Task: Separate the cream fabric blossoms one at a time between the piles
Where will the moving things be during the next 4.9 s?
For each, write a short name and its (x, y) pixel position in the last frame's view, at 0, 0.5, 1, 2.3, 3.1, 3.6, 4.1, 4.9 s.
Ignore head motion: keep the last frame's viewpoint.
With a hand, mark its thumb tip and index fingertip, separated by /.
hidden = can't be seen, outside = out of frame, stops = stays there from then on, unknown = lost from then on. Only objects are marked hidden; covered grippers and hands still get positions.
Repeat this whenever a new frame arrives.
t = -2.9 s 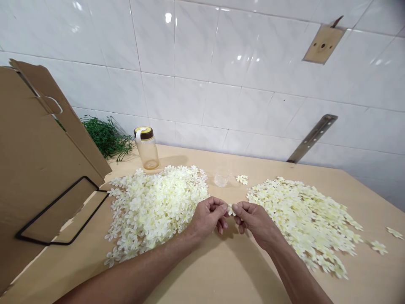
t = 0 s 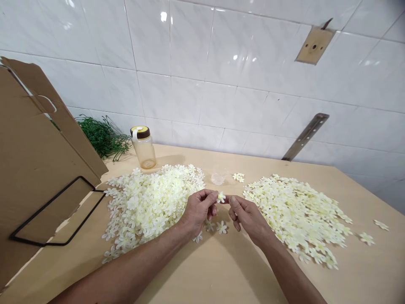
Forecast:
small stack of cream fabric blossoms: (221, 198) (223, 205) (224, 207) (222, 208) (225, 202) (222, 198) (221, 204) (225, 204)
left hand: (219, 192)/(218, 200) (224, 200)/(220, 205) (224, 198)/(223, 208) (223, 198)/(220, 204) (225, 199)/(223, 210) (221, 195)/(219, 203) (222, 198)/(218, 204) (226, 200)/(223, 209)
right hand: (230, 200)/(224, 207) (226, 205)/(227, 215) (228, 204)/(232, 216) (225, 206)/(226, 214) (228, 201)/(229, 219) (228, 204)/(224, 210) (229, 204)/(230, 210) (228, 204)/(233, 222)

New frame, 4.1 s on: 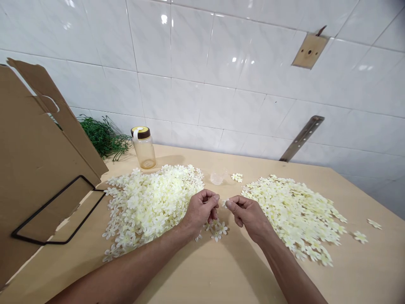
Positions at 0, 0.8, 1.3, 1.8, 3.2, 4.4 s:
small stack of cream fabric blossoms: (220, 203) (223, 202) (209, 205) hidden hidden hidden
small stack of cream fabric blossoms: (237, 177) (237, 177) (237, 177) (237, 177) (251, 190) (240, 199)
left hand: (221, 196)/(217, 203) (225, 199)/(222, 208) (218, 205)/(221, 194) outside (247, 269)/(252, 275) (236, 197)/(235, 208)
right hand: (228, 203)/(228, 209) (227, 202)/(232, 220) (228, 211)/(229, 214) (205, 234)/(202, 216) (249, 192)/(248, 191) (237, 204)/(232, 201)

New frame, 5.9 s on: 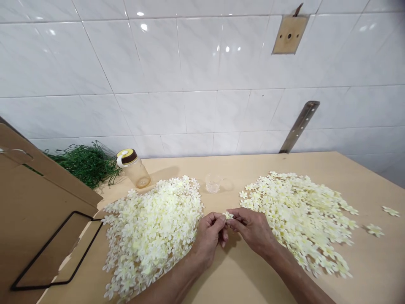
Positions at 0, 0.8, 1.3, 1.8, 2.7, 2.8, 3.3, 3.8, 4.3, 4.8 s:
right hand: (231, 220)/(226, 215) (228, 221)/(230, 224) (231, 224)/(229, 223) (230, 219)/(228, 221) (232, 223)/(230, 226) (232, 222)/(229, 221) (232, 220)/(227, 211) (230, 221)/(231, 224) (230, 221)/(226, 212) (230, 220)/(234, 227)

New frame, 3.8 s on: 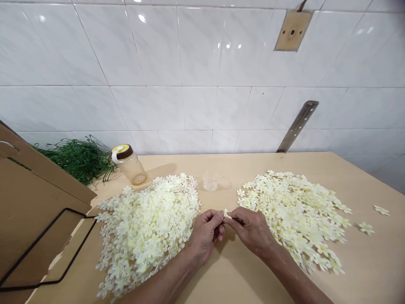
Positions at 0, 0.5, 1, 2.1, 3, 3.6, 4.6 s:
small stack of cream fabric blossoms: (227, 215) (228, 214) (227, 216) (226, 220) (224, 217) (225, 215) (240, 206)
right hand: (228, 219)/(229, 223) (228, 219)/(224, 210) (228, 219)/(231, 225) (228, 222)/(235, 229) (226, 218)/(228, 232) (227, 216)/(225, 226) (240, 205)/(240, 221)

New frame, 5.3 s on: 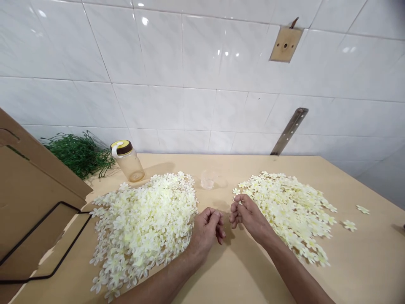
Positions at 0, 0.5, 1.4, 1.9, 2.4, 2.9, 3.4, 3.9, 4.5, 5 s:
small stack of cream fabric blossoms: (238, 203) (235, 206) (230, 209) (223, 211) (223, 214) (223, 214) (223, 215) (223, 215) (221, 218) (219, 211)
right hand: (234, 203)/(235, 201) (234, 201)/(231, 210) (225, 212)/(224, 214) (225, 213)/(227, 229) (228, 209)/(226, 208) (230, 218)/(232, 211) (233, 215)/(235, 214) (233, 211)/(233, 207) (201, 196)/(201, 185) (219, 215)/(221, 209)

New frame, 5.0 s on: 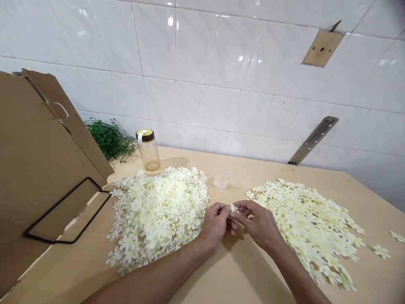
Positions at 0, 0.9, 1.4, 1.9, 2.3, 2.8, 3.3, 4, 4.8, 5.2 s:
small stack of cream fabric blossoms: (233, 209) (235, 210) (239, 211) (238, 212) (238, 211) (240, 217) (236, 211) (240, 211) (238, 215) (234, 212)
left hand: (232, 205)/(232, 214) (234, 204)/(237, 218) (240, 210)/(240, 217) (241, 212)/(238, 216) (241, 213)/(237, 217) (244, 214)/(238, 220) (237, 206)/(237, 219) (241, 212)/(238, 217) (238, 211)/(236, 219) (236, 209)/(236, 219)
right hand: (233, 213)/(234, 208) (238, 211)/(235, 215) (243, 207)/(240, 218) (242, 207)/(240, 217) (249, 202)/(245, 214) (243, 203)/(239, 195) (238, 212)/(239, 215) (246, 206)/(246, 220) (245, 210)/(243, 205) (238, 212)/(238, 216)

